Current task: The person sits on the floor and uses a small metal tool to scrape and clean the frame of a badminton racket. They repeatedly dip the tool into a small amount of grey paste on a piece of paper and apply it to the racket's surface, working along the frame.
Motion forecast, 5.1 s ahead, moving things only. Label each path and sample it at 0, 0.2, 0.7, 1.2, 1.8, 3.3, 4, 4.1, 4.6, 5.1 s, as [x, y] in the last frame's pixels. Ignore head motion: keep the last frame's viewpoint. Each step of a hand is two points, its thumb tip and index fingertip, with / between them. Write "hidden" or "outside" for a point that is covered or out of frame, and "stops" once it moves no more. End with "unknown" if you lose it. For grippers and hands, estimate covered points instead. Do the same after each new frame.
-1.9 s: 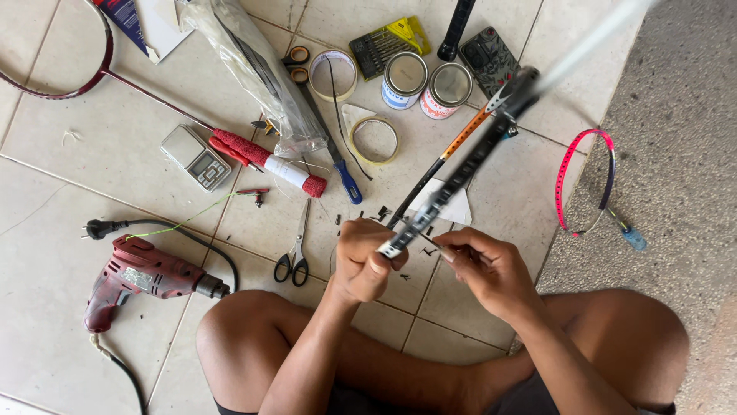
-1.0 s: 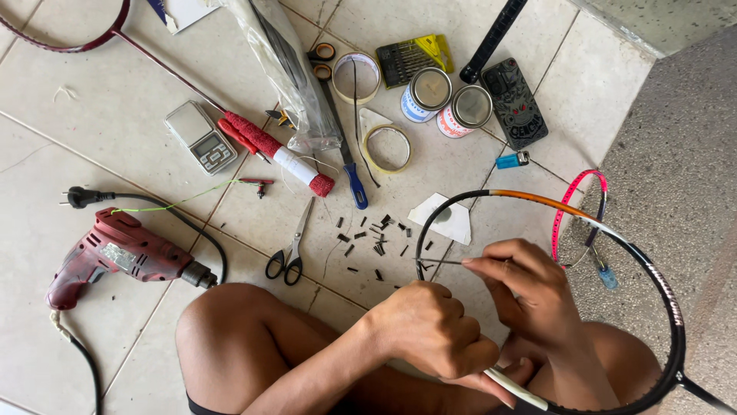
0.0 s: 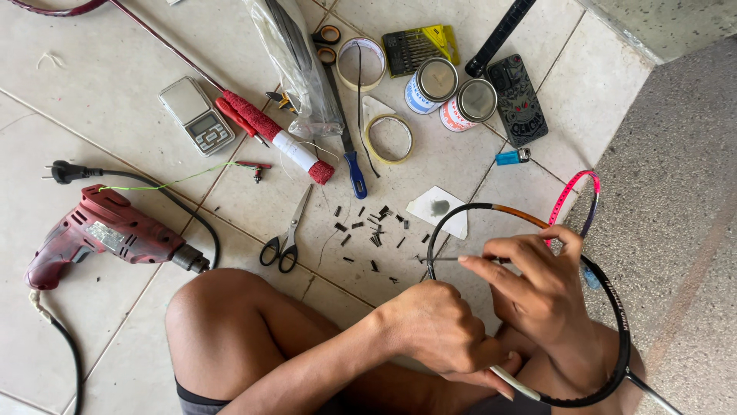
black, orange and white badminton racket: [623, 369] [631, 363] [704, 378] [731, 392] outside [679, 255] [282, 81] [279, 90] [213, 115] [208, 109]
thin metal applicator tool: [455, 259] [468, 243] [453, 250] [452, 256] [450, 257] [472, 244] [508, 194] [507, 194] [427, 282] [395, 277]
left hand: [506, 390]/[483, 345] [506, 389]/[477, 341] [510, 405]/[485, 342] outside/[458, 349] outside/[454, 352] [474, 338]/[448, 312] [274, 210]/[323, 245] [266, 213]/[317, 248] [201, 222]/[253, 245] [197, 223]/[247, 243]
right hand: [501, 259]/[461, 261] [496, 250]/[480, 245] [474, 256]/[465, 252] [481, 261]/[465, 257] [472, 266]/[462, 262] [502, 259]/[483, 256] [466, 213]/[468, 181] [479, 210]/[480, 176] [436, 300]/[433, 288] [395, 289]/[399, 284]

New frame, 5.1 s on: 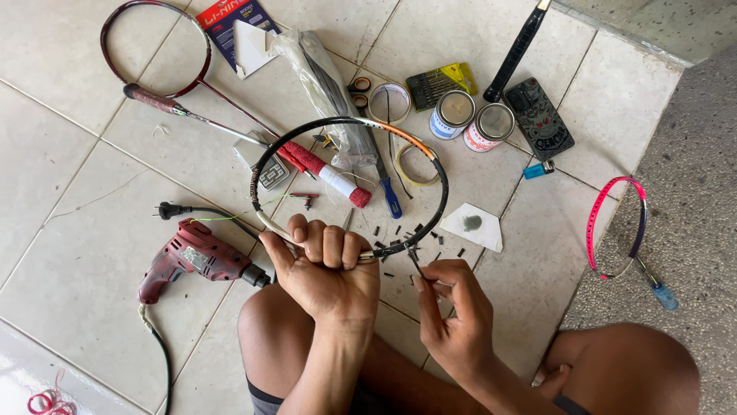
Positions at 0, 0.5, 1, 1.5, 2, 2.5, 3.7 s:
black, orange and white badminton racket: [272, 148] [268, 148] [267, 146] [267, 146] [269, 145] [271, 149] [354, 176]
thin metal applicator tool: [420, 271] [409, 271] [414, 272] [426, 269] [425, 265] [457, 239] [534, 203]
left hand: [264, 232]/[300, 244] [263, 232]/[295, 236] [262, 233]/[295, 237] [263, 231]/[296, 235] [265, 229]/[298, 235] [266, 226]/[301, 233] [463, 250]/[457, 237]
right hand: [422, 282]/[425, 277] [407, 280]/[414, 275] [411, 285]/[418, 279] [431, 280]/[430, 277] [427, 270]/[425, 265] [458, 259]/[454, 256] [534, 212]/[529, 204]

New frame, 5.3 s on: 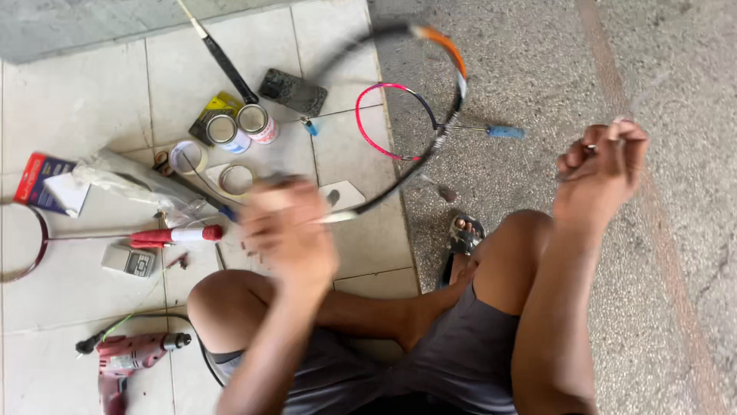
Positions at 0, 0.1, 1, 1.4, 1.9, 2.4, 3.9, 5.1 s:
black, orange and white badminton racket: [443, 133] [429, 164] [374, 138] [376, 130] [371, 137] [381, 138] [387, 183] [389, 183]
thin metal applicator tool: [620, 122] [628, 106] [367, 214] [354, 208] [349, 212] hidden [449, 194] [455, 189]
left hand: [282, 210]/[275, 190] [351, 194]/[356, 194] [367, 158]/[377, 157] [372, 160]/[383, 161] [368, 163]/[379, 164] [376, 167]/[390, 166] [417, 205]/[429, 210] [419, 207]/[433, 211]
right hand: [602, 126]/[610, 129] [594, 150]/[605, 140] [382, 209]/[392, 211] [365, 211]/[355, 208] [363, 212]/[353, 212] [403, 243]/[404, 249] [469, 196]/[459, 194] [481, 185]/[462, 189]

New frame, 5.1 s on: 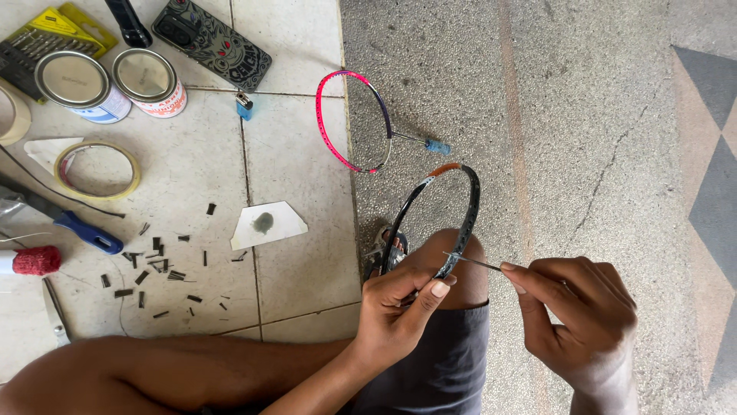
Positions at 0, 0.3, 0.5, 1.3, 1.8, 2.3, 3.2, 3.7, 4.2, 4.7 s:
black, orange and white badminton racket: [391, 237] [391, 238] [390, 239] [389, 238] [392, 238] [395, 239] [399, 243] [386, 193] [333, 240] [355, 228]
thin metal applicator tool: [489, 266] [483, 272] [495, 265] [480, 273] [481, 272] [490, 258] [486, 269] [425, 314] [286, 239] [287, 237]
left hand: [443, 284]/[451, 285] [442, 284]/[452, 284] [442, 285]/[451, 284] [440, 283]/[450, 285] [440, 284]/[450, 282] [442, 286]/[451, 286] [436, 290]/[444, 294] [375, 246]/[394, 248] [370, 262]/[384, 267] [389, 252]/[408, 252]
right hand: [525, 268]/[505, 271] [523, 281]/[501, 278] [532, 275]/[508, 270] [521, 274]/[500, 277] [521, 281]/[499, 277] [527, 267]/[504, 265] [527, 282]/[506, 272] [450, 327]/[436, 319] [307, 242]/[291, 240] [311, 243]/[293, 237]

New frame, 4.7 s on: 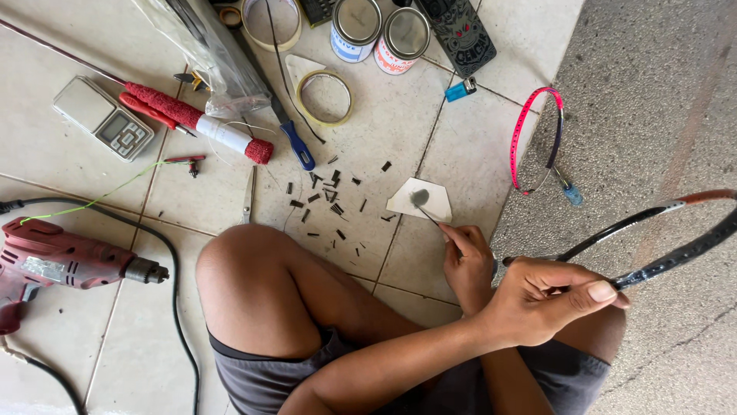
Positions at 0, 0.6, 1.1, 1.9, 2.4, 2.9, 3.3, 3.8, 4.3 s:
black, orange and white badminton racket: [570, 254] [575, 251] [592, 262] [582, 264] [585, 261] [581, 264] [578, 265] [575, 269] [583, 285]
thin metal applicator tool: [435, 222] [438, 226] [726, 386] outside [710, 339] [698, 341] [679, 343] [710, 352] outside
left hand: [609, 294]/[623, 302] [604, 290]/[616, 293] [600, 297]/[602, 310] [589, 305]/[584, 314] [590, 306]/[587, 314] [594, 309]/[589, 317] [595, 311]/[592, 319] [606, 325]/[608, 327] [633, 375]/[632, 379]
right hand: [453, 237]/[441, 225] [451, 242]/[444, 232] outside/[721, 397] outside outside/[734, 356] [735, 380]/[722, 357] [725, 385]/[706, 361] outside/[730, 373] outside

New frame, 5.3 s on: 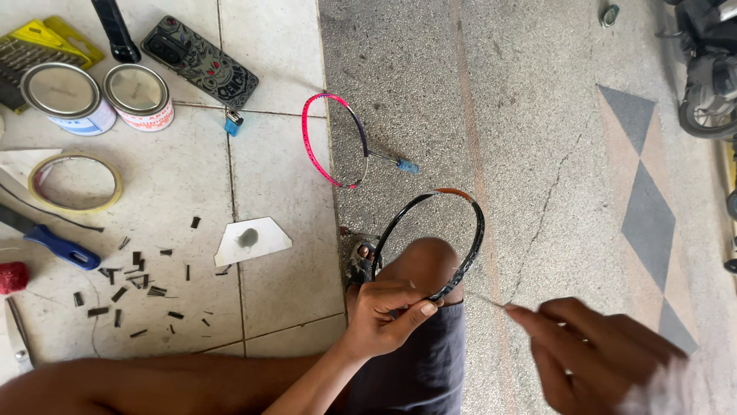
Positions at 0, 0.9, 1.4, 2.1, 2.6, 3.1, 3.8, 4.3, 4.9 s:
black, orange and white badminton racket: [378, 254] [401, 253] [403, 228] [391, 260] [365, 220] [331, 195] [327, 193] [349, 210] [399, 170]
thin metal applicator tool: [494, 303] [497, 261] [429, 265] [378, 213] [341, 329] [274, 251] [268, 259] [321, 269] [249, 183]
left hand: [434, 306]/[436, 308] [422, 296]/[427, 303] [369, 268]/[383, 276] [310, 248]/[330, 266] [192, 216]/[228, 236] [76, 216]/[105, 225] [86, 217]/[112, 227] [140, 211]/[175, 230] [181, 235]/[218, 262]
right hand: [544, 309]/[507, 305] [538, 287]/[506, 273] [458, 273]/[446, 273] [401, 227]/[395, 222] [359, 322]/[347, 323] [295, 258]/[279, 255] [286, 265]/[266, 258] [344, 286]/[335, 275] [285, 199]/[273, 188]

